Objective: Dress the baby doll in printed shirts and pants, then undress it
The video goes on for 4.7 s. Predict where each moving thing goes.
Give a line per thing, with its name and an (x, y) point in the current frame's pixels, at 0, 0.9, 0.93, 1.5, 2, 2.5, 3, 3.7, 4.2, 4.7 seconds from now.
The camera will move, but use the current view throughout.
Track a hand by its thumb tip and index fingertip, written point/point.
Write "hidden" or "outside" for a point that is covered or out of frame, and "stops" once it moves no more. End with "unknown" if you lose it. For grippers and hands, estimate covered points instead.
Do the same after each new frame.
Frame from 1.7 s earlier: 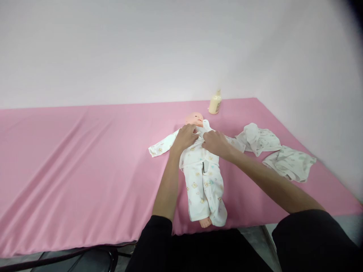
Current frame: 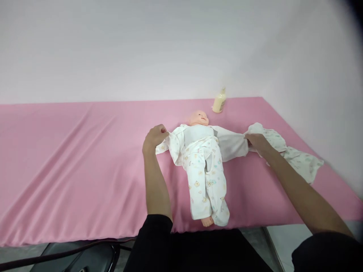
white baby shirt with pastel print: (180, 144) (176, 138) (176, 138) (176, 138) (176, 138) (176, 138) (175, 147) (171, 144) (171, 149) (173, 149)
left hand: (166, 135)/(166, 135) (186, 153)/(187, 149) (186, 153)/(186, 149) (185, 156)/(183, 154) (183, 148)/(182, 146) (184, 144)/(181, 144) (175, 130)/(171, 129) (157, 128)/(158, 130) (171, 132)/(168, 136) (166, 135)/(165, 138)

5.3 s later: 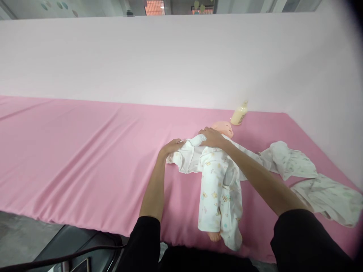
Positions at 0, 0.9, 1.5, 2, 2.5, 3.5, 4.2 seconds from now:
white baby shirt with pastel print: (188, 157) (187, 159) (187, 158) (186, 160) (184, 159) (246, 163) (252, 160)
left hand: (187, 142)/(182, 147) (177, 142)/(176, 148) (178, 142)/(176, 148) (186, 142)/(185, 141) (178, 138)/(177, 138) (234, 147)/(229, 148) (236, 151)/(238, 150)
right hand: (200, 143)/(200, 135) (191, 145)/(187, 141) (192, 137)/(190, 132) (187, 142)/(184, 135) (242, 152)/(245, 146) (264, 160)/(271, 164) (283, 146)/(287, 150)

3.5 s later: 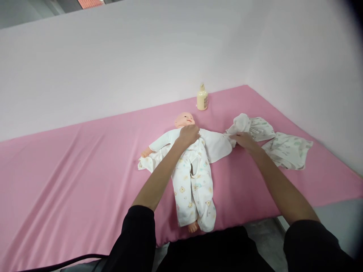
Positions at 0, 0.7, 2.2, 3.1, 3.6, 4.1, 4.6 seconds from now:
left hand: (198, 135)/(196, 137) (202, 138)/(206, 136) (204, 136)/(210, 132) (209, 137)/(215, 132) (210, 138)/(212, 134) (211, 138)/(215, 136) (212, 138)/(215, 137)
right hand: (230, 137)/(235, 139) (240, 120)/(243, 123) (223, 132)/(222, 137) (231, 129)/(232, 135) unknown

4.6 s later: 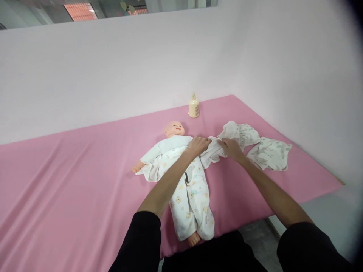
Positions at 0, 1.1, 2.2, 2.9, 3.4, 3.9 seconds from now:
white baby shirt with pastel print: (213, 152) (208, 157) (204, 165) stops
left hand: (205, 144)/(207, 144) (212, 144)/(206, 140) (161, 153)/(162, 155) unknown
right hand: (219, 140)/(225, 148) (221, 144)/(225, 152) (194, 145)/(192, 149) (187, 145)/(185, 153) (191, 144)/(185, 151) (192, 145)/(190, 149)

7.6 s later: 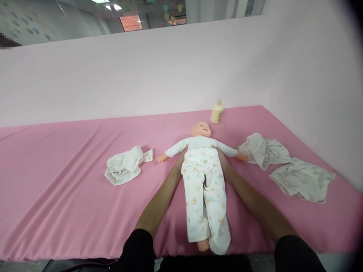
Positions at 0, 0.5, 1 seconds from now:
right hand: (212, 145)/(201, 150) (209, 147)/(201, 153) (216, 150)/(213, 158)

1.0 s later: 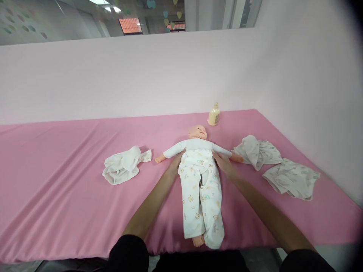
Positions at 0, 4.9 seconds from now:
white baby pants with pastel print: (201, 195) (201, 204)
right hand: (212, 151)/(210, 158) (214, 179)/(215, 170)

